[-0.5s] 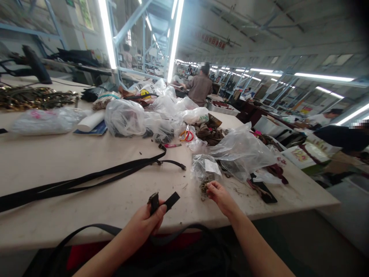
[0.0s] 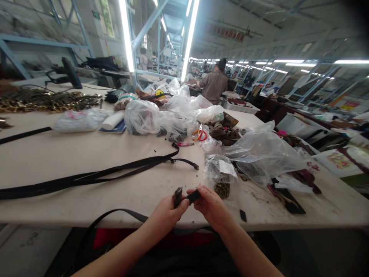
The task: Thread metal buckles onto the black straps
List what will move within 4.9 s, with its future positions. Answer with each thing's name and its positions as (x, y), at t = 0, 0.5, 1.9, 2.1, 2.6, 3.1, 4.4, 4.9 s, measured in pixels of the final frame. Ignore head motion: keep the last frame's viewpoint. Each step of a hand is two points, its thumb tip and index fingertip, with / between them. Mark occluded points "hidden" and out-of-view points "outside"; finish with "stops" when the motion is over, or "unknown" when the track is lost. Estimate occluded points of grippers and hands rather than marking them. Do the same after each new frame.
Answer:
black strap with slider buckle: (189, 199) (179, 199) (169, 199) (177, 209) (180, 214) (177, 208) (157, 211) outside
small metal ring buckle: (197, 192) hidden (181, 199) hidden hidden hidden hidden hidden
left hand: (188, 201)/(186, 211) (180, 202)/(180, 210) (176, 207)/(176, 195) (177, 210)/(170, 214) (179, 219)/(172, 218) (179, 212)/(176, 216) unknown
right hand: (199, 187)/(197, 192) (187, 195)/(187, 190) (185, 198)/(178, 197) (180, 209)/(173, 214) (187, 221)/(178, 214) (181, 207)/(175, 199) (240, 269)/(226, 253) outside

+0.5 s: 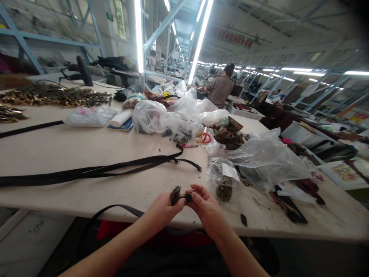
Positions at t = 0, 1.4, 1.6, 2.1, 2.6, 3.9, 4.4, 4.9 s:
black strap with slider buckle: (183, 198) (175, 195) (183, 205) (184, 211) (181, 206) (161, 207) outside (146, 275)
left hand: (185, 199)/(185, 207) (182, 203)/(182, 192) (185, 204)/(177, 208) (185, 215)/(177, 214) (184, 209)/(181, 213) unknown
right hand: (192, 193)/(192, 189) (192, 194)/(185, 193) (187, 204)/(181, 208) (193, 216)/(185, 209) (186, 204)/(180, 196) (240, 268)/(228, 252) outside (219, 252)/(214, 234)

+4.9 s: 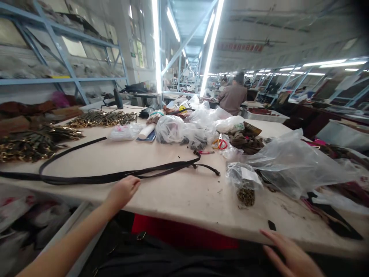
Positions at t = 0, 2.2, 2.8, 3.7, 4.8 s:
black strap with slider buckle: (98, 179) (150, 170) (219, 222) (216, 203) (215, 205)
left hand: (140, 185)/(141, 186) (183, 184)/(185, 182) (226, 213)/(217, 222) (219, 195)/(221, 206) (217, 201)/(220, 214)
right hand: (244, 245)/(238, 230) (294, 239)/(272, 220) (236, 211)/(233, 208) (238, 196)/(239, 197) (235, 200)/(237, 201)

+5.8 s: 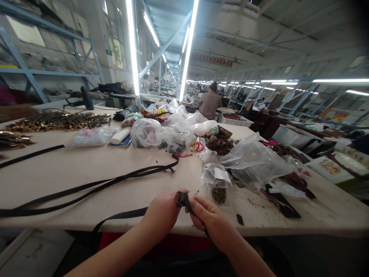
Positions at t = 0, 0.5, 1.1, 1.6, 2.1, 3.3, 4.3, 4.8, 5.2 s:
black strap with slider buckle: (184, 202) (183, 203) (184, 204) (190, 210) (188, 210) (188, 216) (154, 200) outside outside
left hand: (180, 200)/(189, 195) (175, 199)/(185, 191) (185, 207)/(181, 198) (189, 212)/(182, 215) (188, 211)/(185, 214) (188, 214)/(185, 213) (195, 221)/(196, 241) unknown
right hand: (190, 199)/(189, 213) (190, 198)/(193, 212) (194, 198)/(188, 200) (196, 209)/(188, 204) (193, 204)/(187, 201) (183, 219)/(182, 209) (196, 251)/(197, 220) unknown

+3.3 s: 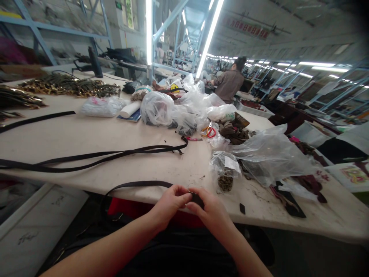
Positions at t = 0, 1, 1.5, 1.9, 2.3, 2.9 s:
black strap with slider buckle: (190, 196) (161, 177) (154, 249) outside hidden hidden
black strap with slider buckle: (84, 166) (84, 166) (84, 166) (84, 166) (77, 169) (124, 171)
left hand: (196, 197)/(192, 195) (220, 216)/(214, 233) unknown
right hand: (190, 200)/(188, 191) (206, 237)/(212, 208) unknown

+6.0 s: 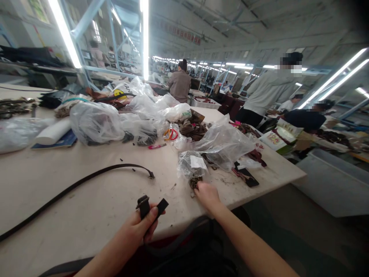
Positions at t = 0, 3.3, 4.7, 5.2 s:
black strap with slider buckle: (157, 211) (215, 237) hidden outside

